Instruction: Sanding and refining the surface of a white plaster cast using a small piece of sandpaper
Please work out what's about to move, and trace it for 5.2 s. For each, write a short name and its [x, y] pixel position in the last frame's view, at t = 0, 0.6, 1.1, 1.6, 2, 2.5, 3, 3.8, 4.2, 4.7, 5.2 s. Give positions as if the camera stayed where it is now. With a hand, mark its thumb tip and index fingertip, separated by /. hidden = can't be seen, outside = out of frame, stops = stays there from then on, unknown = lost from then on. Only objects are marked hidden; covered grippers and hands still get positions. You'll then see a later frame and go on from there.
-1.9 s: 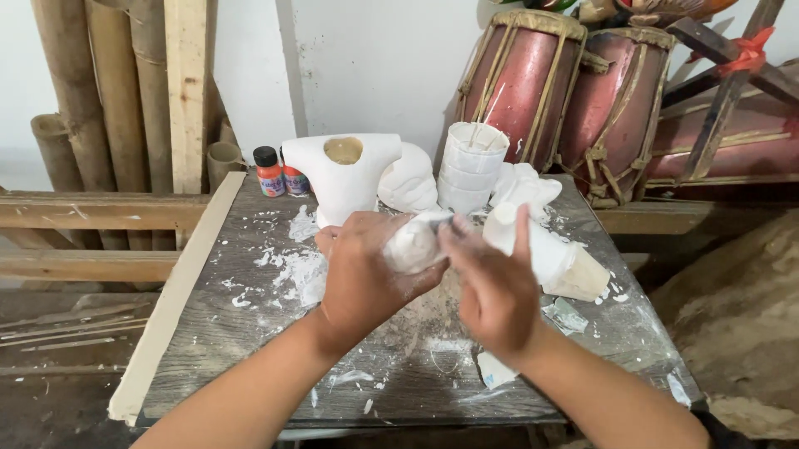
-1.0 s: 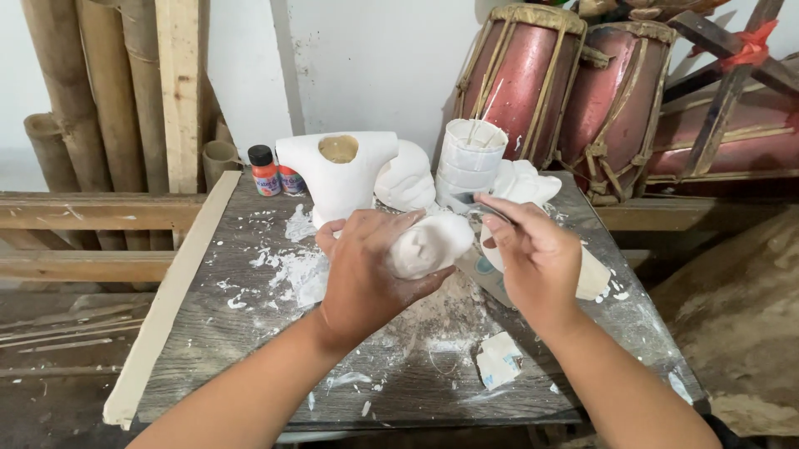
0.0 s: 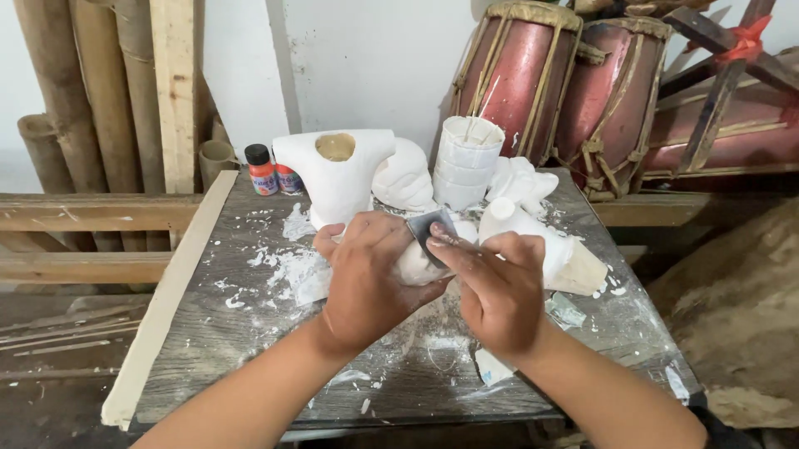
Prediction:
small white plaster head cast: [427, 258] [425, 249] [419, 249] [417, 250] [424, 246] [423, 258] [416, 244] [415, 243] [409, 241] [416, 255] [420, 254]
small dark gray sandpaper piece: [431, 233] [441, 213] [433, 225] [437, 225] [442, 213] [424, 235] [450, 216] [456, 215] [429, 238] [423, 245] [423, 243]
left hand: [439, 273]/[422, 238] [436, 273]/[419, 221] [439, 272]/[415, 220] [439, 273]/[415, 219] [436, 268]/[416, 220] [442, 272]/[420, 233] [439, 268]/[414, 215] [444, 272]/[417, 219] [437, 273]/[412, 219] [445, 277]/[422, 226] [446, 275]/[427, 237]
right hand: [459, 257]/[427, 246] [481, 234]/[450, 220] [469, 256]/[436, 241] [475, 258]/[444, 241] [480, 234]/[451, 217] [462, 262]/[424, 244] [489, 250]/[461, 232] [487, 254]/[488, 234] [465, 264]/[446, 256] [457, 272]/[426, 258] [449, 274]/[427, 260]

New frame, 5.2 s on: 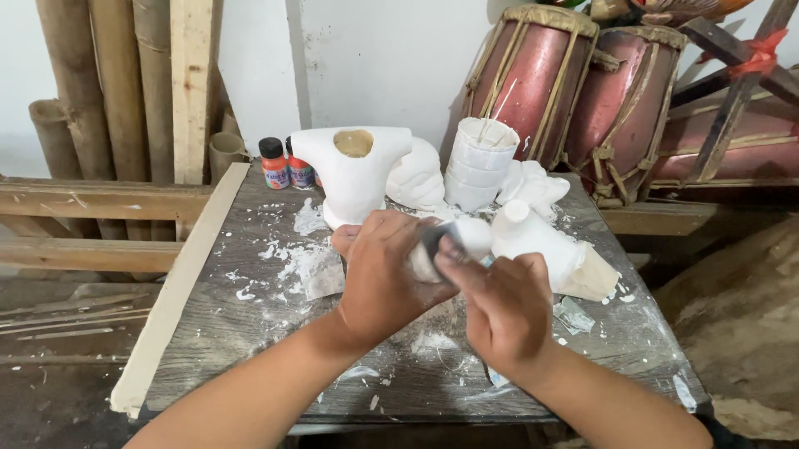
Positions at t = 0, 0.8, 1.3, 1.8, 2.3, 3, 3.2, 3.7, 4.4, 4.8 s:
small white plaster head cast: [437, 253] [448, 263] [455, 281] [454, 276] [458, 292] [447, 278] [453, 266] [447, 276] [450, 286] [453, 276]
small dark gray sandpaper piece: [442, 242] [453, 230] [439, 226] [442, 218] [450, 226] [450, 256] [440, 286] [438, 297] [453, 266] [442, 317]
left hand: [462, 275]/[445, 237] [467, 299]/[447, 250] [474, 313]/[453, 242] [469, 344]/[454, 236] [474, 362]/[468, 242] [470, 316]/[452, 241] [442, 306]/[459, 250] [458, 321]/[460, 247] [468, 324]/[456, 251] [455, 329]/[462, 252]
right hand: [466, 274]/[446, 260] [491, 260]/[462, 235] [467, 240]/[447, 227] [471, 231]/[451, 221] [477, 242]/[456, 231] [458, 264]/[446, 259] [449, 296]/[438, 292] [450, 302]/[439, 309] [474, 265]/[458, 269] [446, 317]/[432, 325]

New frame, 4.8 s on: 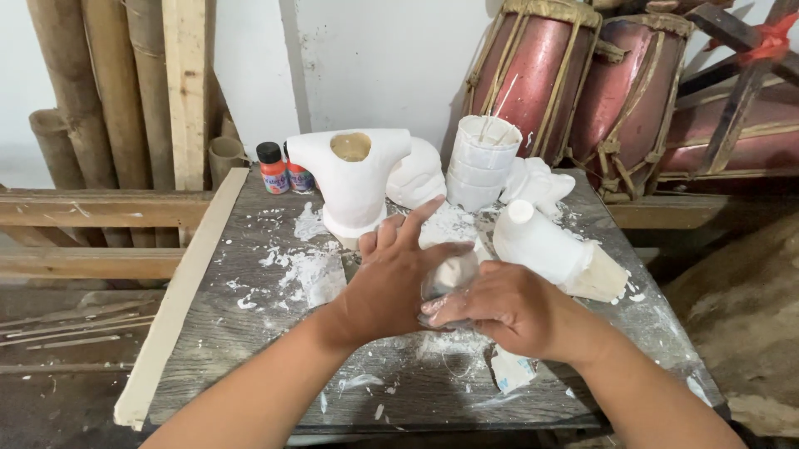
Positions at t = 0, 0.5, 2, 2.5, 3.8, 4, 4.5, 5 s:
small white plaster head cast: [451, 274] [451, 276] [454, 277] [432, 263] [439, 264] [434, 264] [441, 255] [441, 255]
small dark gray sandpaper piece: [439, 317] [440, 303] [492, 214] [440, 245] [451, 243] [443, 255] [430, 288] [430, 292]
left hand: [454, 328]/[460, 250] [462, 322]/[462, 250] [475, 320]/[461, 238] [467, 291]/[444, 208] [468, 299]/[435, 217] [473, 301]/[447, 225] [469, 312]/[443, 223] [460, 307]/[437, 221]
right hand: [443, 317]/[429, 326] [454, 305]/[439, 318] [508, 212]/[499, 207] [462, 269]/[451, 256] [479, 257]/[462, 253] [474, 268]/[458, 267] [453, 298]/[438, 302] [453, 302]/[435, 309]

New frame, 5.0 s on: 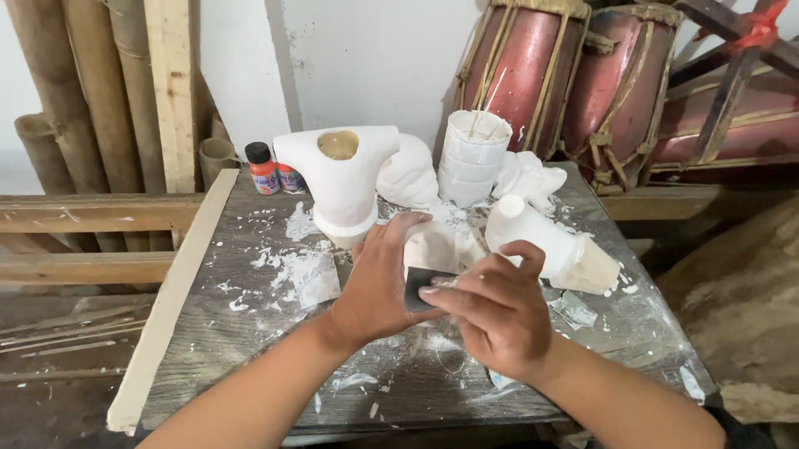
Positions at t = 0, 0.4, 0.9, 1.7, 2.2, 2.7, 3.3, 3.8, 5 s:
small dark gray sandpaper piece: [423, 289] [447, 232] [429, 285] [426, 278] [418, 290] [437, 254] [430, 256] [443, 234] [426, 270]
left hand: [454, 304]/[429, 217] [463, 302]/[434, 222] [459, 318]/[439, 232] [450, 307]/[430, 231] [449, 308]/[429, 223] [454, 307]/[433, 226] [451, 305]/[433, 227] [457, 308]/[438, 230] [461, 304]/[429, 227]
right hand: [447, 299]/[429, 306] [469, 245]/[460, 248] [450, 308]/[440, 293] [448, 298]/[442, 287] [440, 297]/[422, 306] [465, 274]/[440, 274] [454, 278]/[447, 278] [471, 253]/[453, 256] [445, 295]/[441, 282]

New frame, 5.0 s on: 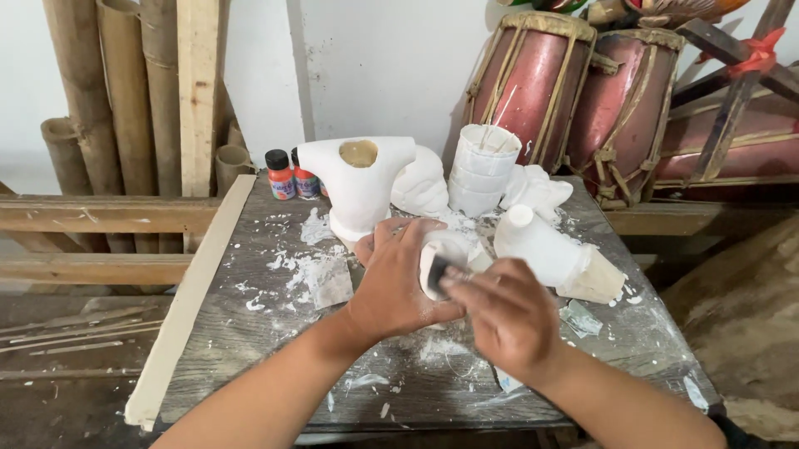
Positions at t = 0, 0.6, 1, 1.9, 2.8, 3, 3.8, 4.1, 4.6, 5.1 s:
small white plaster head cast: [446, 259] [449, 258] [441, 265] [454, 268] [451, 268] [448, 270] [443, 267] [441, 267] [447, 271] [447, 276]
small dark gray sandpaper piece: [439, 274] [434, 283] [453, 243] [472, 207] [455, 233] [443, 241] [460, 242] [452, 257] [448, 243] [454, 260]
left hand: [472, 308]/[441, 235] [462, 313]/[445, 231] [467, 309]/[442, 232] [474, 314]/[459, 232] [477, 305]/[454, 236] [480, 306]/[450, 236] [469, 302]/[443, 234] [463, 303]/[443, 238] [470, 313]/[448, 236] [468, 316]/[444, 244]
right hand: [457, 299]/[453, 285] [461, 292]/[440, 294] [481, 263]/[466, 260] [484, 212]/[484, 210] [468, 234]/[463, 232] [455, 249]/[450, 246] [458, 255]/[448, 262] [443, 277]/[436, 284] [455, 250]/[447, 252] [443, 273]/[432, 280]

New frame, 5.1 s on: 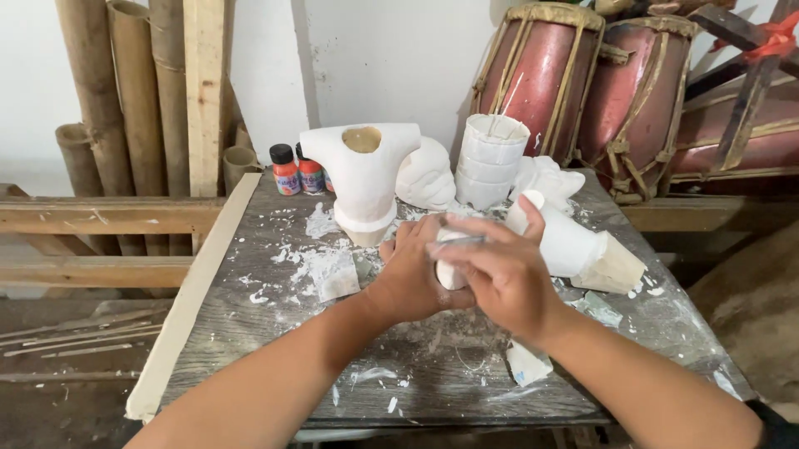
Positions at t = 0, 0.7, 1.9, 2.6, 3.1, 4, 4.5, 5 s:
small white plaster head cast: [453, 263] [455, 264] [454, 262] [455, 259] [454, 264] [457, 245] [466, 233] [460, 236]
small dark gray sandpaper piece: [459, 241] hidden hidden hidden [449, 238] [474, 213] [489, 199] [512, 202]
left hand: [476, 304]/[449, 230] [473, 302]/[455, 229] [477, 302]/[455, 225] [477, 302]/[454, 225] [478, 301]/[458, 224] [487, 289]/[429, 210] [500, 279]/[462, 208] [490, 274]/[439, 184]
right hand: [447, 255]/[437, 263] [464, 238]/[448, 245] [459, 236]/[452, 237] [468, 224]/[462, 223] [462, 236]/[453, 233] [498, 206]/[484, 206] [513, 195]/[501, 198] [494, 206]/[493, 201]

